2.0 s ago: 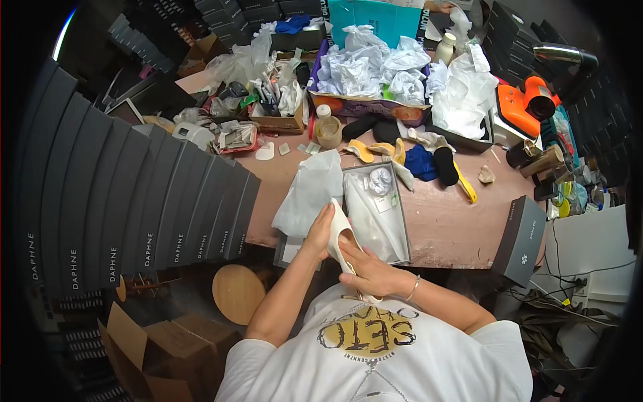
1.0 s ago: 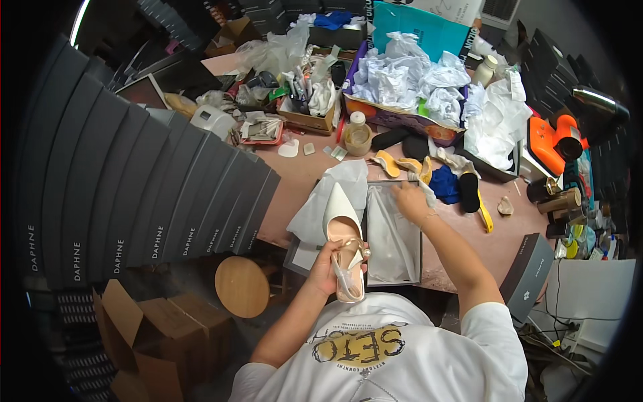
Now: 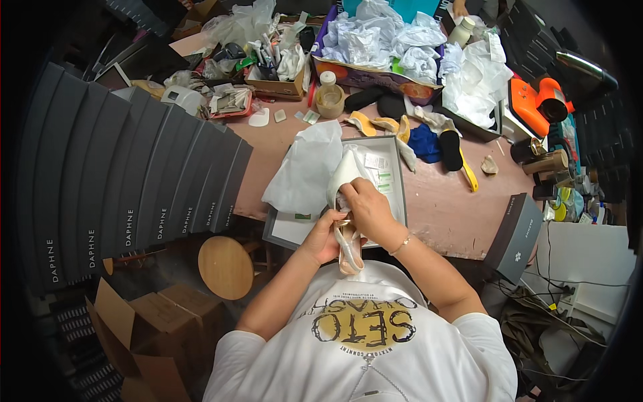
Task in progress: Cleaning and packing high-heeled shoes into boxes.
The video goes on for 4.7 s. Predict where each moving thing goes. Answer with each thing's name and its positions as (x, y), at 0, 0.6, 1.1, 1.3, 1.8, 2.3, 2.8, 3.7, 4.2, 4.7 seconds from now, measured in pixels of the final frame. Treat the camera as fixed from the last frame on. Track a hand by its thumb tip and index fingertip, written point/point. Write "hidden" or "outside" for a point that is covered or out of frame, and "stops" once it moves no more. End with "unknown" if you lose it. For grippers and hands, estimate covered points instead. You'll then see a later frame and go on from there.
white slingback high-heeled shoe: (347, 209) (359, 209) (337, 188) (344, 189) (347, 192) (351, 202) (372, 216) (359, 236) (364, 239) (337, 240)
crumpled paper stuffing ball: (343, 199) (362, 187) hidden hidden hidden hidden hidden hidden hidden hidden
left hand: (339, 214)/(356, 211) (354, 210)/(376, 216) (323, 201)/(342, 209) (327, 202)/(346, 216) (334, 203)/(349, 216) (314, 200)/(340, 196) (330, 225)/(348, 239) (362, 266)/(357, 252) (366, 278)/(362, 260) (321, 242)/(314, 233)
right hand: (346, 215)/(342, 191) (361, 192)/(374, 155) (352, 261)/(352, 237) (348, 259)/(348, 244) (349, 255)/(350, 242) (419, 202)/(403, 205) (427, 205)/(416, 212) (399, 219)/(387, 227) (375, 234)/(388, 194) (366, 209)/(364, 193)

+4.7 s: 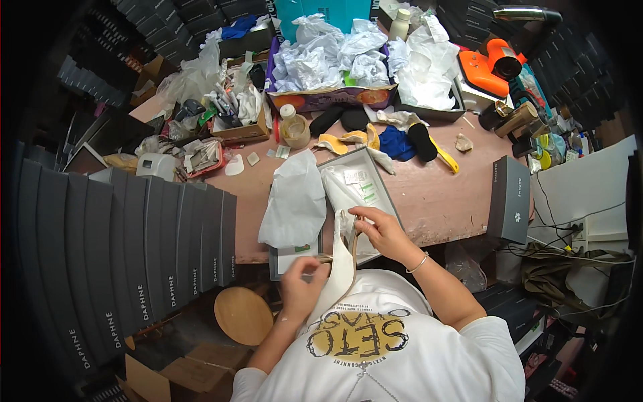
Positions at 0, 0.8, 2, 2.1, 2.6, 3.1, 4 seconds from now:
white slingback high-heeled shoe: (341, 261) (336, 252) (335, 264) (338, 256) (314, 252) (299, 252) (325, 253)
small whitish cleaning cloth: (382, 160) (369, 155) (322, 212) (343, 169) (338, 216) (331, 229) (339, 200)
yellow cloth pad: (373, 138) (369, 134) (385, 156) stops
left hand: (327, 268)/(317, 261) (319, 230)/(340, 229) (323, 233)/(347, 239) (324, 227)/(352, 226) (316, 229)/(318, 223) (281, 227)/(306, 225) (325, 236)/(332, 221)
right hand: (357, 224)/(351, 210) (364, 154)/(362, 151) (335, 206)/(328, 199) (343, 167)/(343, 162) (325, 194)/(326, 193) (334, 229)/(330, 219) (342, 203)/(340, 194)

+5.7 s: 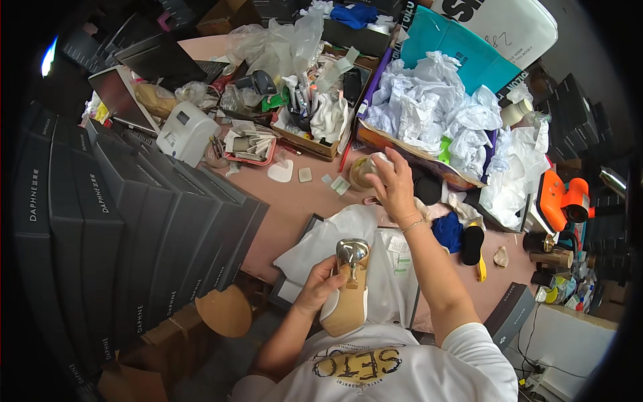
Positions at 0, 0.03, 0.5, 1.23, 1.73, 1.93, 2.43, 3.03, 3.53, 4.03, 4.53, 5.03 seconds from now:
white slingback high-heeled shoe: (347, 291) (345, 293) (345, 304) (354, 321) (364, 333) (367, 333) (356, 328) (354, 327) (357, 323) (355, 323) (340, 321) (350, 336)
small whitish cleaning cloth: (383, 175) (378, 176) (436, 197) (367, 296) (379, 288) (388, 277) (362, 294) (358, 288) (401, 263) (391, 254) (371, 285) (378, 273)
clear bottle with white cap: (369, 169) (365, 170) (411, 173) (370, 173) stops
left hand: (343, 277)/(352, 260) (341, 278)/(351, 260) (337, 298)/(349, 275) (351, 310)/(361, 289) (366, 328)/(375, 314) (368, 331)/(376, 315) (348, 314)/(361, 293) (350, 312)/(363, 292) (358, 318)/(369, 303) (356, 321)/(362, 308) (336, 309)/(347, 294) (343, 329)/(366, 309)
right hand: (372, 174)/(375, 159) (370, 176)/(375, 159) (443, 180)/(452, 177) (382, 306)/(376, 292) (391, 327)/(394, 317) (403, 308)/(404, 300) (386, 323)/(388, 318) (378, 314)/(381, 307) (415, 299)/(418, 292) (397, 304)/(394, 295) (393, 320)/(393, 312) (405, 306)/(408, 298)

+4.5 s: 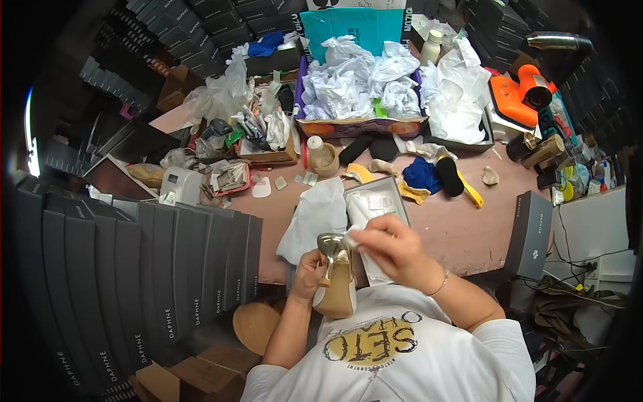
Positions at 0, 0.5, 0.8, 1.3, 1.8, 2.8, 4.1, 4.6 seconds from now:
white slingback high-heeled shoe: (336, 278) (343, 285) (350, 288) (337, 287) (314, 238) (306, 235) stops
white slingback high-heeled shoe: hidden hidden hidden hidden hidden hidden (456, 182) (391, 251)
small whitish cleaning cloth: (353, 238) (359, 227) (361, 250) (377, 268) (418, 191) stops
white shoe wrapping bag: (373, 213) (373, 213) (373, 213) (373, 213) (380, 226) (333, 232) (350, 205) (382, 221)
left hand: (327, 268)/(334, 254) (334, 280)/(351, 258) (345, 284)/(362, 264) (328, 285)/(345, 267) (327, 266)/(334, 263) (309, 250)/(323, 240) (335, 249)/(331, 236) (390, 247)/(388, 230)
right hand: (363, 248)/(352, 236) (371, 234)/(365, 223) (376, 263)/(371, 247) (386, 278)/(381, 265) (384, 254)/(388, 245) (339, 278)/(335, 263) (468, 208)/(466, 206) (419, 238)/(417, 219)

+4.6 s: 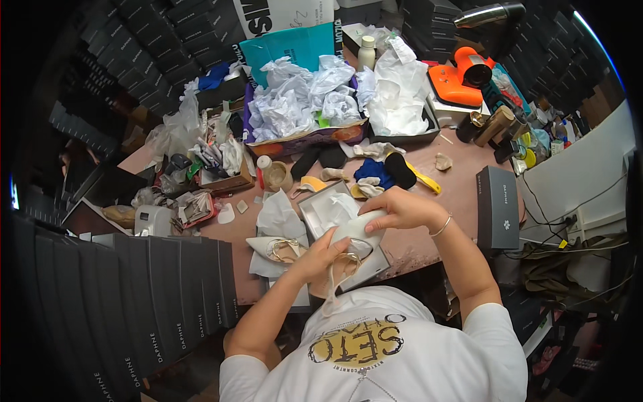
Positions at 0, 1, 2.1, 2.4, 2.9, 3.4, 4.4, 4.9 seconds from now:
white slingback high-heeled shoe: (350, 247) (307, 245) (307, 273) (304, 266) (324, 280) (305, 280) (304, 271) (311, 265)
crumpled paper stuffing ball: hidden (319, 217) (319, 217) (319, 217) (319, 217) (319, 217) (311, 241) (312, 262)
left hand: (348, 244)/(346, 230) (330, 268)/(310, 251) (289, 244)/(289, 234) (286, 238)/(289, 230) (307, 248)/(312, 236) (288, 292)/(319, 278) (312, 286)/(291, 262) (308, 276)/(300, 253)
right hand: (371, 229)/(368, 213) (299, 254)/(301, 246) (294, 287)/(303, 273) (294, 289)/(299, 267) (351, 243)/(344, 257) (300, 285)/(303, 271) (322, 248)/(309, 230) (329, 264)/(313, 255)

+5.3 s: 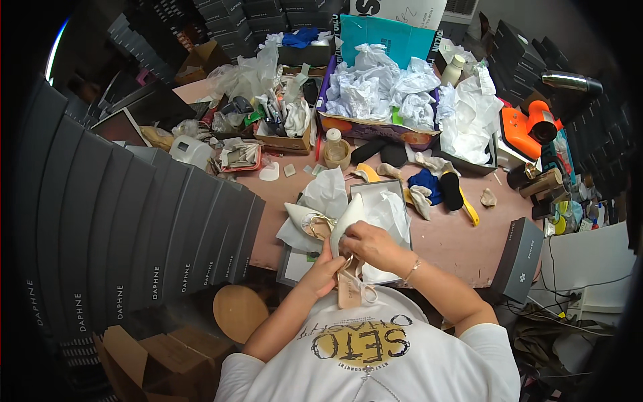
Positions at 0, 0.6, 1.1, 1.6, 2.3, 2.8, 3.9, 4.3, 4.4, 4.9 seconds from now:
white slingback high-heeled shoe: (348, 247) (351, 244) (337, 217) (334, 211) (346, 198) (348, 200) (309, 191) (364, 213) (347, 211) (338, 208)
crumpled paper stuffing ball: (345, 244) (355, 230) hidden hidden hidden hidden hidden hidden hidden hidden
small whitish cleaning cloth: (421, 200) (421, 200) (421, 200) (413, 198) (444, 182) (344, 243) (360, 252) (351, 271) (368, 240) (363, 253)
yellow cloth pad: (408, 196) (408, 196) (408, 196) (408, 196) (434, 193) (440, 194) stops
left hand: (344, 259)/(338, 231) (350, 254)/(344, 231) (325, 233)/(344, 237) (316, 223)/(349, 226) (325, 213)/(357, 217) (327, 216)/(356, 214) (293, 203)/(327, 202) (338, 232)/(352, 223) (348, 237)/(350, 221) (327, 233)/(349, 224)
right hand: (351, 253)/(343, 245) (348, 235)/(354, 195) (394, 212)/(395, 195) (412, 203)/(416, 196) (447, 177)/(446, 177) (354, 248)/(353, 235) (360, 254)/(355, 240) (351, 271)/(354, 266) (345, 277)/(345, 269) (367, 258)/(367, 241)

